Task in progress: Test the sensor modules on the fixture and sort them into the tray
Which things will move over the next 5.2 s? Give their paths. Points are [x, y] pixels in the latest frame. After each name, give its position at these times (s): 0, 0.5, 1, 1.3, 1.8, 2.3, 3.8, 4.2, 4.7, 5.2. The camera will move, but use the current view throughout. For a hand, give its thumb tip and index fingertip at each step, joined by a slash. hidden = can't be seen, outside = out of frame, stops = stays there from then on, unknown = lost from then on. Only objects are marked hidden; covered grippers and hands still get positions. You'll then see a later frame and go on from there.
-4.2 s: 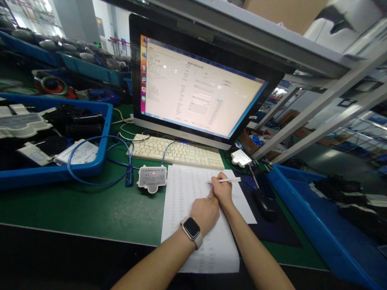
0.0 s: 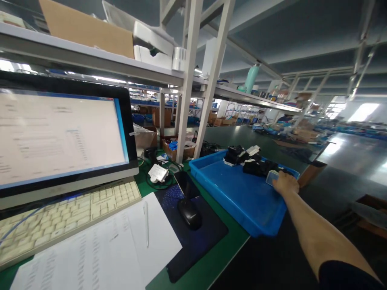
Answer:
white sensor module: [273, 178] [239, 194] [154, 235] outside outside outside outside outside outside outside

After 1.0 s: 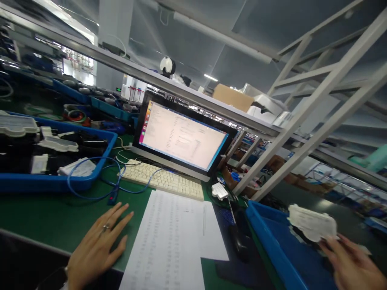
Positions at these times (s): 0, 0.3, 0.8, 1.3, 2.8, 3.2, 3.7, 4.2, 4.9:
white sensor module: [233, 225] [183, 198] [137, 202] [140, 204] [143, 202] stops
left hand: [125, 235]/[136, 213] [121, 234]/[124, 209] [121, 230]/[125, 206] [121, 232]/[126, 206] [138, 217]/[141, 208] stops

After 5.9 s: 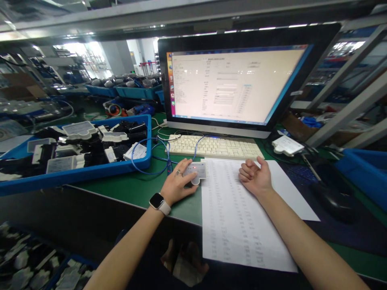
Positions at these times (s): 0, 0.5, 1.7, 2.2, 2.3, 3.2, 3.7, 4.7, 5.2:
blue probe with cable: [169, 168] [169, 168] [169, 168] [169, 168] [171, 167] [186, 157] [188, 160] [188, 167] [188, 167]
left hand: [196, 184]/[197, 177] [195, 184]/[197, 177] [196, 184]/[197, 176] [193, 182]/[192, 169] [181, 171]/[177, 160] [186, 164]/[185, 155] [188, 165]/[187, 156] [187, 172]/[188, 163] [187, 172]/[188, 164]
right hand: [255, 157]/[252, 167] [255, 157]/[251, 166] [255, 157]/[250, 165] [255, 157]/[251, 166] [255, 157]/[251, 165] [253, 156]/[249, 165] [253, 156]/[249, 165] [320, 194]/[321, 184] [317, 193]/[315, 184]

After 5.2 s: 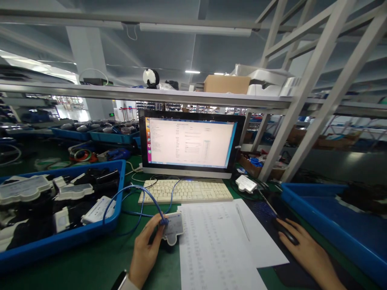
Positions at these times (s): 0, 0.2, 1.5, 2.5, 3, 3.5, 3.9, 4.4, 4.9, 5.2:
white pen: [242, 222] [242, 222] [242, 222] [242, 221] [240, 214] [240, 215] [239, 216] [239, 215] [239, 215] [248, 215]
blue probe with cable: [164, 222] [164, 221] [164, 222] [148, 220] [148, 225] stops
left hand: [163, 229]/[164, 217] [163, 229]/[164, 217] [162, 229]/[164, 218] [147, 221]/[145, 209] [210, 271]/[216, 252] [211, 270]/[213, 260] [210, 270]/[213, 261] stops

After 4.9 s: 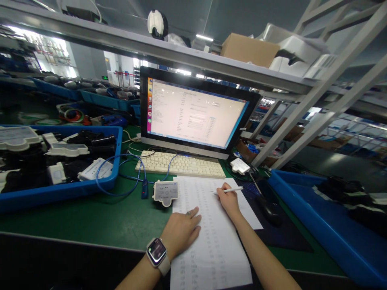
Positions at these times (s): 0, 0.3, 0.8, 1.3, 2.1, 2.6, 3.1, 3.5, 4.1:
white pen: [230, 189] [239, 190] [249, 191] [244, 187] [241, 189] [243, 189] [243, 189] [243, 188] [255, 188]
right hand: [219, 190]/[224, 195] [223, 187]/[227, 193] [229, 183]/[230, 187] [226, 185]/[227, 188] [225, 189]/[228, 193] [225, 189]/[228, 194] [226, 189]/[229, 193] [226, 189]/[229, 193] [235, 184]/[236, 191]

